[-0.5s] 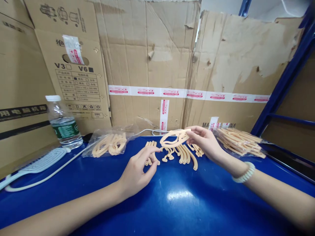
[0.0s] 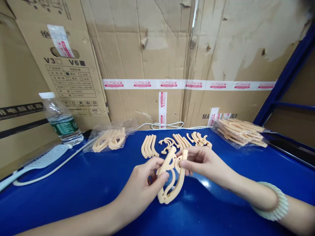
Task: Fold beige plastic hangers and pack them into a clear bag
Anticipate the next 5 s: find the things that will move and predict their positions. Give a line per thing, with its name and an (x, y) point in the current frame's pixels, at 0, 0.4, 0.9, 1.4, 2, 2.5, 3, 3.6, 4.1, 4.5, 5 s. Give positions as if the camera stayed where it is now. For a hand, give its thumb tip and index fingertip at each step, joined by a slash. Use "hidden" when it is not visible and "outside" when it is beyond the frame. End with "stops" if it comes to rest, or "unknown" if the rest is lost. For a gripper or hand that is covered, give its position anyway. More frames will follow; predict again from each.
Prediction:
beige folding plastic hanger: (171, 177) (161, 168) (161, 166) (159, 173) (163, 186) (158, 205) (158, 211) (155, 214) (151, 183) (157, 181) (158, 185)
thin beige hanger end piece: hidden hidden (173, 156) (191, 129) (194, 150) (203, 176) (217, 215) (213, 228) (205, 139) (204, 140) hidden
curved beige hanger arm: hidden hidden hidden hidden hidden hidden hidden hidden (159, 183) (166, 181) (167, 180)
beige hanger hook: hidden hidden hidden hidden hidden hidden hidden hidden (153, 188) (161, 185) (162, 188)
left hand: (170, 173)/(172, 171) (155, 154)/(154, 155) (152, 153)/(152, 157) (151, 154)/(149, 166) (172, 173)/(170, 183) (171, 178)/(173, 190) (170, 187)/(169, 202) (172, 185)/(173, 202) (162, 161)/(166, 157) (159, 162)/(164, 153) (159, 155)/(165, 157)
right hand: (177, 167)/(177, 162) (179, 158)/(180, 162) (185, 149)/(185, 151) (186, 145)/(189, 149) (178, 166)/(179, 165) (182, 179)/(174, 182) (184, 192)/(181, 198) (188, 202)/(181, 204) (201, 137)/(198, 135) (204, 138)/(203, 134) (173, 203)/(170, 205)

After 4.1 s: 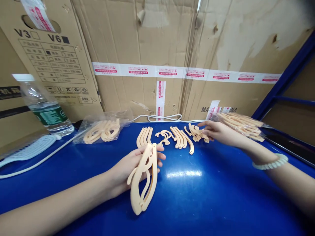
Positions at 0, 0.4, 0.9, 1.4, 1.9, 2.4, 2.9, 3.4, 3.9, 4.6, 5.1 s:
beige folding plastic hanger: (144, 178) (151, 176) (152, 180) (157, 171) (155, 167) (152, 162) (154, 163) (153, 164) (153, 165) (153, 164) (155, 170)
curved beige hanger arm: (154, 178) (161, 176) (162, 175) (179, 149) (193, 153) (194, 144) (194, 139) (193, 143) (189, 138) stops
beige hanger hook: (147, 184) (156, 179) (157, 183) (163, 167) (162, 162) (159, 159) (160, 159) (160, 160) (160, 161) (160, 160) (164, 163)
left hand: (158, 155)/(162, 150) (154, 156)/(160, 147) (154, 148)/(161, 151) (164, 159)/(167, 160) (161, 153)/(160, 167) (155, 147)/(154, 162) (155, 148)/(154, 164) (158, 147)/(154, 164) (157, 148)/(155, 165) (158, 147)/(156, 163) (164, 154)/(164, 158)
right hand: (200, 131)/(197, 129) (202, 132)/(201, 128) (168, 200)/(164, 201) (172, 179)/(170, 180) (177, 174)/(177, 183) (191, 147)/(186, 142) (195, 140)/(192, 144) (190, 154)/(191, 150) (187, 145)/(183, 141) (179, 161)/(171, 140) (175, 188)/(158, 176)

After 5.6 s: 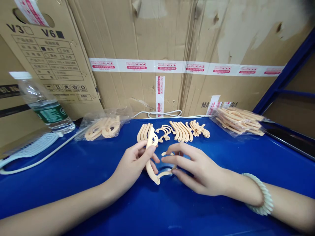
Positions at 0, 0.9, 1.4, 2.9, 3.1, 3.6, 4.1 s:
beige folding plastic hanger: (151, 164) (153, 171) (154, 172) (169, 167) (168, 168) (167, 166) (144, 172)
thin beige hanger end piece: hidden hidden hidden (199, 186) (198, 188) (191, 186) (194, 163)
beige hanger hook: (170, 170) (178, 192) (179, 193) hidden hidden hidden (151, 181)
left hand: (160, 146)/(157, 151) (164, 152)/(164, 157) (164, 152)/(165, 156) (162, 169)/(160, 169) (159, 170)/(157, 174) (153, 170)/(156, 175) (159, 147)/(157, 158)
right hand: (175, 170)/(163, 163) (174, 169)/(162, 148) (175, 170)/(162, 148) (171, 168)/(171, 180) (169, 174)/(171, 183) (168, 174)/(181, 185) (181, 146)/(181, 156)

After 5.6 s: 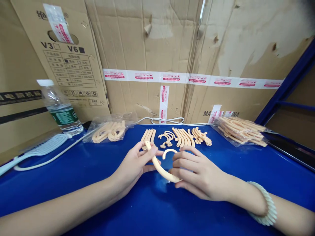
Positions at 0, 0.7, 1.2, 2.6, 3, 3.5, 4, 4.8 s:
beige folding plastic hanger: (160, 168) (164, 180) (134, 156) (134, 145) (135, 131) stops
beige hanger hook: (171, 151) (184, 159) (184, 166) (163, 137) (167, 135) hidden hidden hidden
left hand: (158, 145)/(155, 146) (173, 183)/(167, 186) (169, 182)/(167, 188) (146, 153)/(148, 144) (155, 166)/(158, 152) (157, 168)/(158, 147) (154, 162)/(154, 142) (153, 161)/(154, 142)
right hand: (176, 185)/(170, 176) (172, 193)/(175, 182) (174, 182)/(176, 176) (167, 142)/(164, 141) (177, 140)/(174, 139) (165, 146)/(161, 136) (160, 153)/(160, 134) (179, 155)/(180, 135)

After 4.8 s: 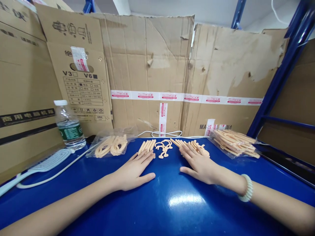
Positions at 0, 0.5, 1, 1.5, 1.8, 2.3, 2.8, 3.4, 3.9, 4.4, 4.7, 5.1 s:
left hand: (155, 175)/(155, 155) (155, 175)/(157, 156) (155, 175)/(156, 155) (155, 175)/(156, 156) (156, 174)/(156, 156) (155, 175)/(155, 156) (159, 165)/(156, 149) (145, 150)/(151, 145) (145, 152)/(151, 150) stops
right hand: (179, 169)/(179, 149) (196, 158)/(192, 146) (196, 160)/(192, 149) (182, 158)/(176, 148) (177, 152)/(174, 145) (157, 167)/(156, 149) (161, 155)/(159, 150) (165, 152)/(165, 156) stops

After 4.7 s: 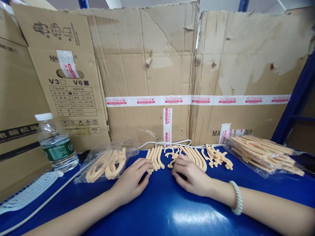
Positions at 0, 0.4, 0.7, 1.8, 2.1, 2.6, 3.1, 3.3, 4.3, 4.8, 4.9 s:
left hand: (148, 173)/(156, 170) (149, 173)/(156, 170) (149, 172)/(156, 170) (146, 172)/(154, 170) (146, 173)/(154, 170) (147, 172)/(154, 171) (146, 174)/(152, 174) (152, 178)/(154, 172) (148, 176)/(153, 171) (142, 174)/(153, 168) (142, 174)/(152, 169)
right hand: (175, 173)/(174, 179) (175, 173)/(174, 180) (176, 175)/(174, 180) (176, 176)/(175, 182) (176, 176)/(175, 181) (176, 176)/(174, 181) (178, 170)/(178, 175) (179, 168)/(179, 173) (181, 170)/(180, 173) (174, 155)/(173, 154) (171, 158)/(172, 155)

